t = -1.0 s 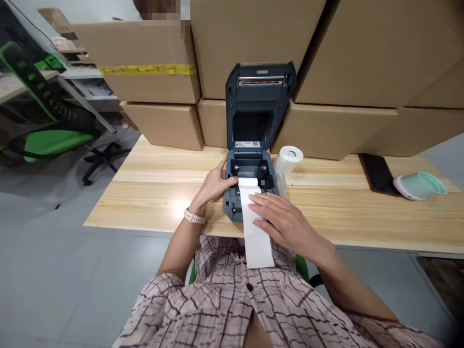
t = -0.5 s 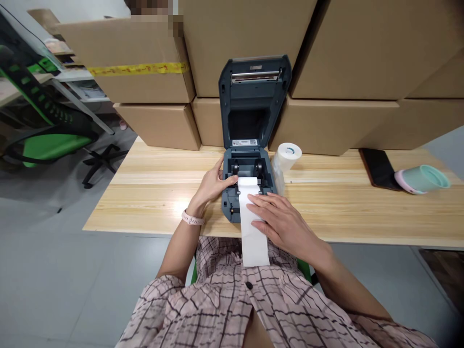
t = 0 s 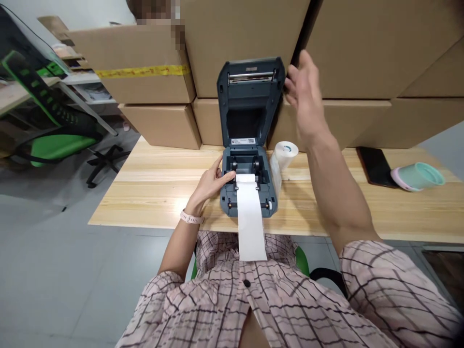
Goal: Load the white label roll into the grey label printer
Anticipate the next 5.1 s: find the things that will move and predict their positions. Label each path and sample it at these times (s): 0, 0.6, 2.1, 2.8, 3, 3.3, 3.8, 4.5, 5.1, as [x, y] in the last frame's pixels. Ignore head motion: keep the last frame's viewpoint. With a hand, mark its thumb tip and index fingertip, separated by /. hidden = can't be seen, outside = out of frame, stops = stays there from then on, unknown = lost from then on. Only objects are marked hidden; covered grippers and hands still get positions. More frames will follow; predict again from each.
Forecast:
grey label printer with hinged lid: [247, 147] [247, 177] [249, 160] [248, 146] stops
small narrow white paper roll: [246, 180] [246, 180] [246, 180] [244, 178] [245, 177] [245, 177] [320, 172] [306, 177] [306, 177]
large white label roll: [285, 155] [285, 155] [285, 155] [285, 155] [285, 155] [285, 155] [285, 155] [286, 150] [245, 168]
right hand: [299, 71]/[292, 56] [268, 195]/[252, 182] [279, 164]/[299, 124] [245, 172]/[243, 177] [241, 171]/[242, 176] [247, 181]/[230, 171] [316, 180]/[312, 175] [288, 157]/[276, 145] [245, 183]/[239, 165]

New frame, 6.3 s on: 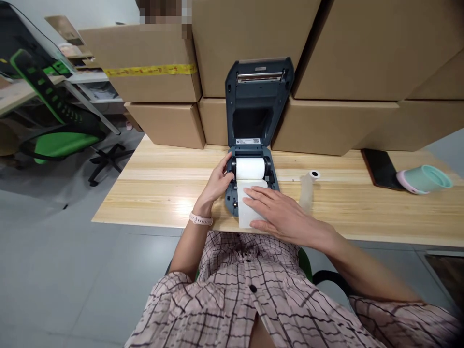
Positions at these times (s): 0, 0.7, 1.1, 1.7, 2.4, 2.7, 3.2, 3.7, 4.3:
grey label printer with hinged lid: [253, 148] [253, 148] [252, 147] [253, 177] [253, 179] [253, 179] [253, 179] [258, 162] [254, 144]
left hand: [234, 175]/[235, 151] [250, 196]/[224, 172] [253, 197]/[225, 172] [233, 183]/[215, 166] [231, 208]/[224, 201] [249, 223]/[243, 235] [232, 205]/[224, 183] [214, 159]/[223, 148] [234, 175]/[228, 151]
right hand: [249, 227]/[240, 203] [293, 143]/[284, 128] [292, 43]/[273, 46] [270, 192]/[257, 174] [269, 198]/[257, 183] [259, 201]/[251, 188] [277, 207]/[280, 177] [284, 157]/[291, 115] [265, 91]/[281, 49]

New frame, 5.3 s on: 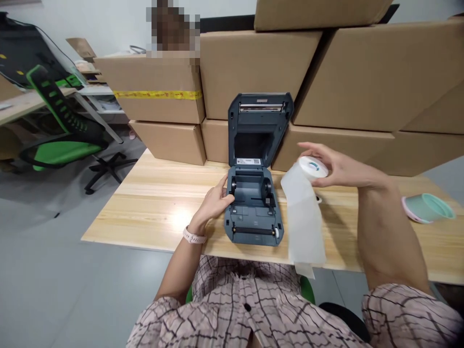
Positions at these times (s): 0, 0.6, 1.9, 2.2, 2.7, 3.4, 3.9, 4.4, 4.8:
grey label printer with hinged lid: [254, 168] [254, 168] [254, 168] [254, 168] [254, 168] [257, 175] [253, 201] stops
small narrow white paper roll: [318, 200] [315, 200] [247, 201] stops
large white label roll: [309, 174] [293, 180] stops
left hand: [231, 198]/[232, 175] [230, 198]/[233, 174] [238, 196]/[233, 174] [239, 195]/[234, 173] [243, 194]/[234, 174] [211, 188]/[207, 171] [244, 208]/[222, 182] [250, 257]/[241, 278] [247, 257]/[233, 278]
right hand: [306, 183]/[295, 147] [314, 211]/[303, 193] [253, 235]/[241, 228] [250, 236]/[237, 224] [251, 239]/[238, 227] [315, 130]/[280, 124] [272, 225]/[259, 208] [271, 225]/[259, 209] [257, 224]/[253, 214]

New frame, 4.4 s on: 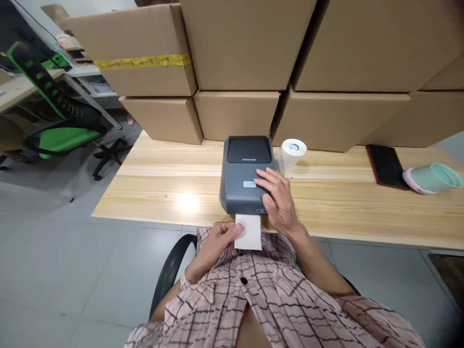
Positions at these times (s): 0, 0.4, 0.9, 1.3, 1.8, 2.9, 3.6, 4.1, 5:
grey label printer with hinged lid: [247, 175] [247, 175] [249, 165] [250, 144] stops
small narrow white paper roll: [246, 176] [246, 176] [246, 176] [246, 176] [245, 175] [325, 173] stops
large white label roll: [291, 154] [291, 154] [291, 154] [291, 154] [291, 154] [291, 154] [301, 146] [247, 166] [247, 166]
left hand: [244, 226]/[237, 245] [241, 226]/[229, 245] [215, 166]/[213, 160] [237, 171]/[228, 149] [236, 171]/[223, 149] [232, 171]/[221, 149] [230, 170]/[222, 146] [229, 172]/[222, 145] [230, 171]/[228, 150]
right hand: [265, 196]/[253, 182] [250, 196]/[247, 187] [277, 193]/[280, 140] [275, 59]/[280, 17] [248, 168]/[243, 172] [324, 181]/[316, 170] [304, 150]/[283, 143] [243, 181]/[240, 164] [252, 229]/[239, 200]

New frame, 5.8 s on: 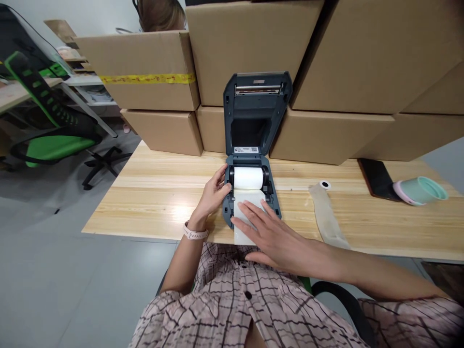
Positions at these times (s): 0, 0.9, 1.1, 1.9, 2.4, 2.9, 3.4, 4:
grey label printer with hinged lid: [252, 156] [252, 156] [252, 156] [254, 187] [254, 188] [254, 188] [254, 188] [260, 178]
left hand: [232, 183]/[230, 162] [245, 210]/[224, 181] [248, 211]/[226, 180] [239, 202]/[219, 177] [235, 213]/[222, 195] [252, 241]/[246, 255] [224, 219]/[221, 199] [219, 178]/[222, 161]
right hand: [245, 255]/[233, 219] [292, 81]/[293, 61] [294, 44]/[278, 56] [274, 231]/[263, 199] [269, 241]/[264, 203] [261, 217]/[253, 200] [286, 215]/[284, 185] [289, 186]/[295, 137]

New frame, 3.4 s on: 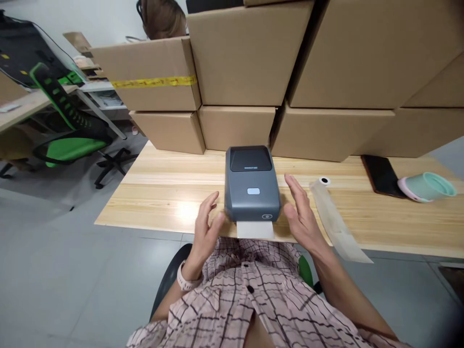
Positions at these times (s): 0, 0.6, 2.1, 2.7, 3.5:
grey label printer with hinged lid: [252, 184] [255, 172] [250, 153] stops
small narrow white paper roll: [323, 183] [323, 183] [323, 183] [325, 183] [244, 176]
large white label roll: [248, 177] [248, 177] [313, 157] [299, 167] [299, 167]
left hand: [223, 212]/[220, 194] [217, 172]/[220, 157] unknown
right hand: [281, 208]/[280, 180] [280, 178]/[287, 133] [308, 168]/[300, 127] [330, 189]/[321, 175] [247, 179]/[241, 175]

